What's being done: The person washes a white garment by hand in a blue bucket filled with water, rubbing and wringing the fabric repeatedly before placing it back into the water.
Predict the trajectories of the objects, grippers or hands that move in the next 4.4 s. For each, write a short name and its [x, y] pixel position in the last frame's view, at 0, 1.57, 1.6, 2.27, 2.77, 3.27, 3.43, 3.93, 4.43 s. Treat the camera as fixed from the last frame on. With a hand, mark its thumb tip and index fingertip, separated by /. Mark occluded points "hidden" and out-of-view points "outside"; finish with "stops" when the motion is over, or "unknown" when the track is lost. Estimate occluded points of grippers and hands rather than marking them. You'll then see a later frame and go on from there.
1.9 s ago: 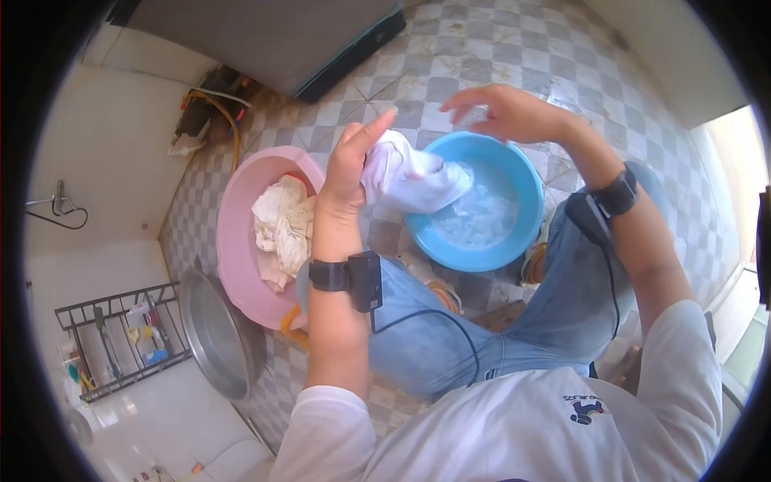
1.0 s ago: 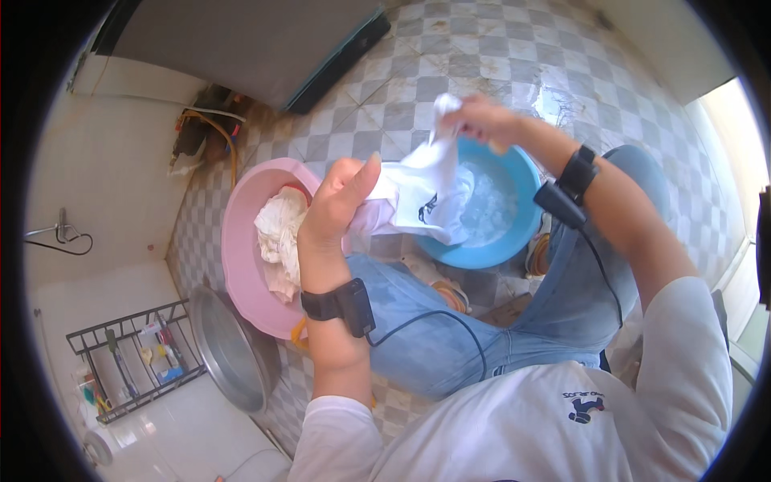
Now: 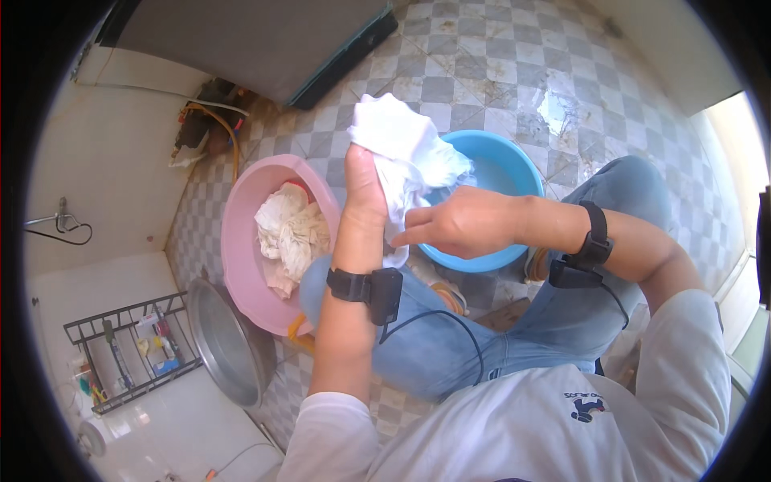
white T-shirt with dark logo: [404, 157] [471, 120] [471, 120] [427, 150] [403, 158] [391, 165] [385, 164] [366, 161] [360, 164]
left hand: [369, 112]/[394, 101] [453, 143]/[454, 151] [452, 144]/[452, 152] [443, 142]/[446, 127] [423, 136]/[417, 103] [367, 142]/[386, 115] [362, 148]/[386, 126] [355, 136]/[354, 113] [343, 137]/[362, 116]
right hand: [437, 230]/[406, 233] [469, 75]/[467, 73] [467, 76]/[466, 74] [425, 220]/[403, 174] [437, 103]/[441, 112] [447, 88]/[445, 91] [426, 145]/[426, 142] [425, 187]/[429, 186] [479, 209]/[472, 199]

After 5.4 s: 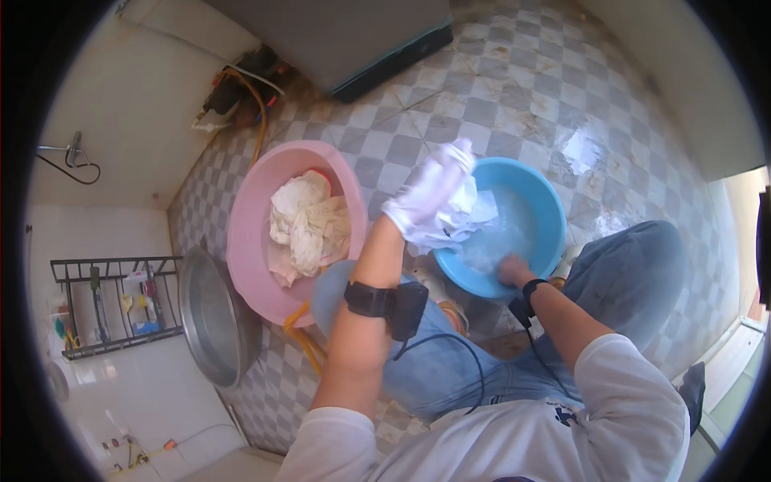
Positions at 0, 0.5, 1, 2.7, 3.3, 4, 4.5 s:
white T-shirt with dark logo: [442, 199] [446, 184] [449, 184] [477, 201] [470, 203] [484, 204] [494, 184]
left hand: [468, 177]/[468, 161] [467, 169]/[474, 144] [459, 164]/[463, 146] [507, 159]/[521, 139] [465, 151]/[491, 133] [501, 151]/[528, 134] [535, 171]/[543, 147]
right hand: [502, 269]/[504, 264] [496, 251]/[488, 246] [510, 129]/[511, 140] [460, 136]/[456, 96] [479, 138]/[477, 131] [474, 142]/[467, 122] [524, 93]/[519, 87]

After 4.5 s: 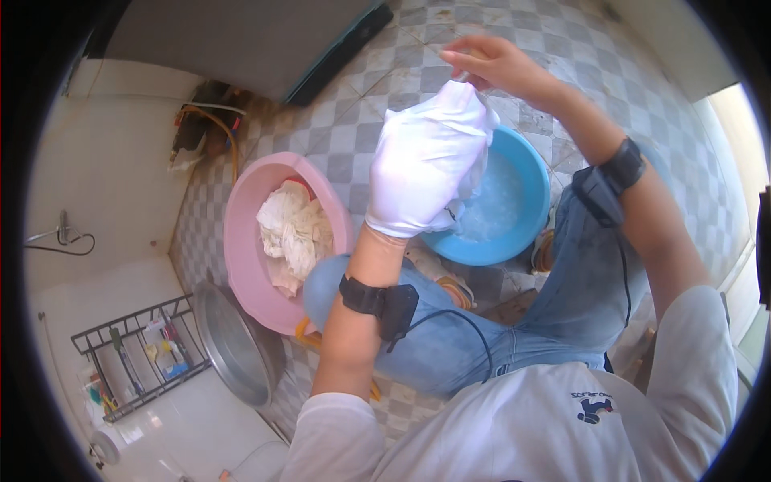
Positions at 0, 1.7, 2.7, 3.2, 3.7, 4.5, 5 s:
white T-shirt with dark logo: [430, 159] [437, 130] [433, 126] [428, 169] [417, 153] [395, 138] [389, 143]
left hand: [470, 134]/[476, 105] [426, 147]/[416, 128] [421, 143]/[402, 123] [473, 140]/[479, 119] [425, 132]/[422, 96] [347, 111]/[353, 82] [275, 125]/[305, 94]
right hand: [448, 54]/[445, 49] [400, 166]/[384, 157] [403, 156]/[369, 137] [432, 60]/[420, 45] [456, 93]/[471, 96] [429, 151]/[459, 148] [445, 95]/[460, 98]

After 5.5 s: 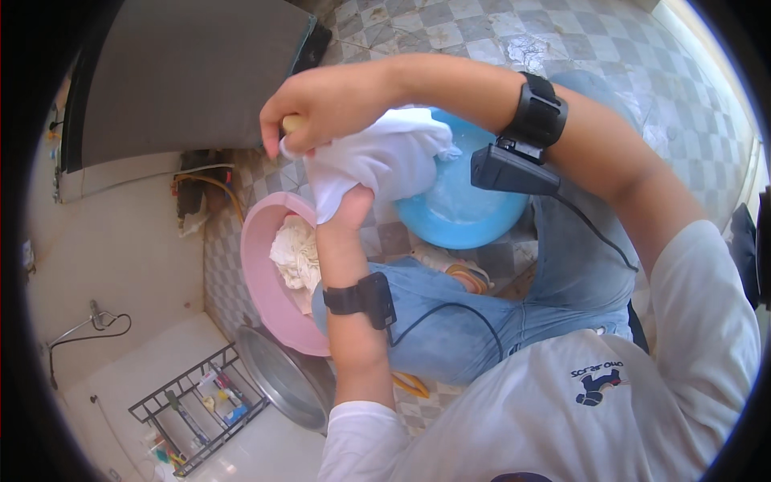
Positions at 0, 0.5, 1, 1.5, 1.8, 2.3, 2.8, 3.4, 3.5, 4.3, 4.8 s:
white T-shirt with dark logo: [379, 157] [326, 172] [328, 141] [314, 136] [290, 185] [308, 207] [308, 194] [322, 156] [309, 166] [310, 190] [281, 155]
left hand: [314, 142]/[340, 122] [266, 189]/[292, 146] [244, 189]/[266, 158] [212, 216]/[226, 172] [212, 231]/[217, 190] [241, 186]/[228, 166] [227, 198]/[232, 170] [219, 214]/[233, 181] [211, 199]/[220, 171] [172, 129]/[182, 106] [188, 106]/[205, 91]
right hand: [295, 141]/[282, 144] [373, 146]/[402, 161] outside/[404, 10] outside [427, 43]/[441, 53] [455, 293]/[456, 277] [457, 111]/[458, 120] [459, 11]/[467, 25] [480, 74]/[490, 81] [438, 409]/[450, 380] [433, 256]/[464, 241]

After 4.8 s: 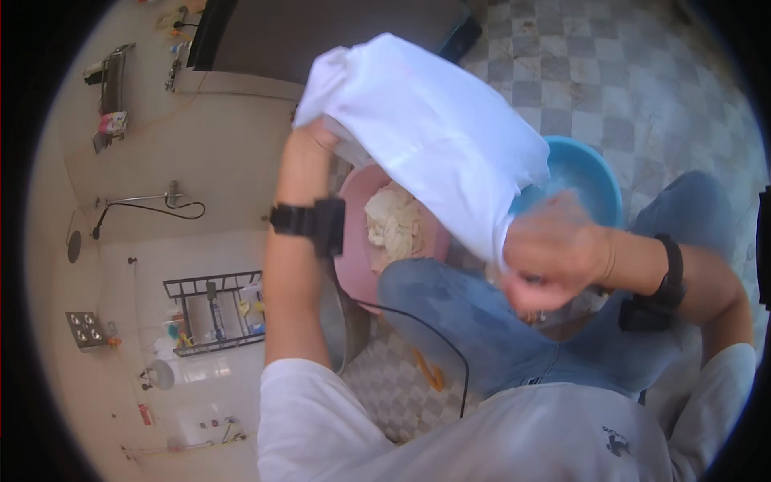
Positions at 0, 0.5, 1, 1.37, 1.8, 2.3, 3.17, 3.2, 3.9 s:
white T-shirt with dark logo: [428, 139] [513, 125] [518, 134] [447, 161] [413, 172] [485, 174] [444, 139] [447, 138] [451, 158]
left hand: [351, 62]/[369, 56] [424, 140]/[444, 116] [465, 149]/[454, 118] [348, 165]/[374, 124] [364, 151]/[389, 107] [463, 137]/[468, 100] [396, 117]/[428, 92] [397, 114]/[429, 90] [463, 107]/[476, 80]
right hand: [511, 260]/[537, 259] [609, 40]/[565, 32] [591, 30]/[563, 35] [569, 51]/[556, 60] [552, 40]/[545, 56] [498, 68]/[498, 68] [446, 204]/[459, 177] [448, 204]/[459, 180] [434, 253]/[444, 237]

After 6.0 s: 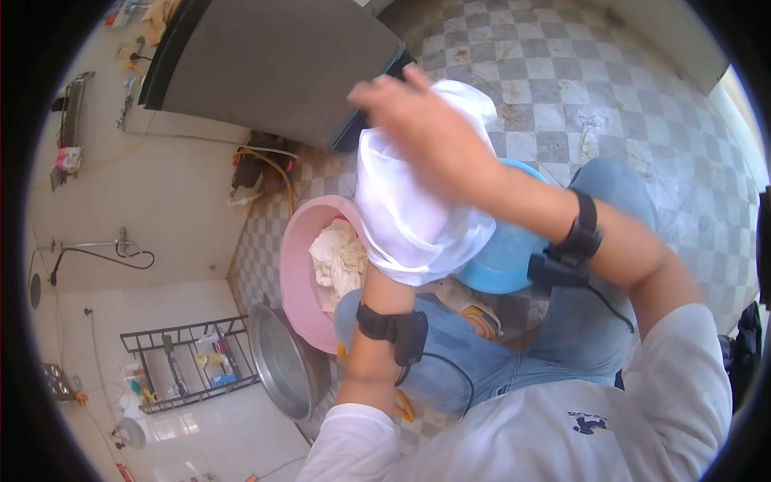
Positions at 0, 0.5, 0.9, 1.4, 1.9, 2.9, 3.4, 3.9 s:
white T-shirt with dark logo: hidden [411, 215] [411, 206] [385, 181] [410, 179] [409, 213] [389, 218] [385, 222]
pale yellow soap bar: hidden hidden [455, 84] hidden hidden [486, 131] [458, 118] [468, 77]
right hand: [381, 160]/[350, 136] [389, 122]/[391, 110] [423, 74]/[430, 57] [384, 261]/[390, 245] [383, 270]/[385, 250] [428, 84]/[434, 96] [432, 137]/[447, 146] [427, 75]/[431, 81]

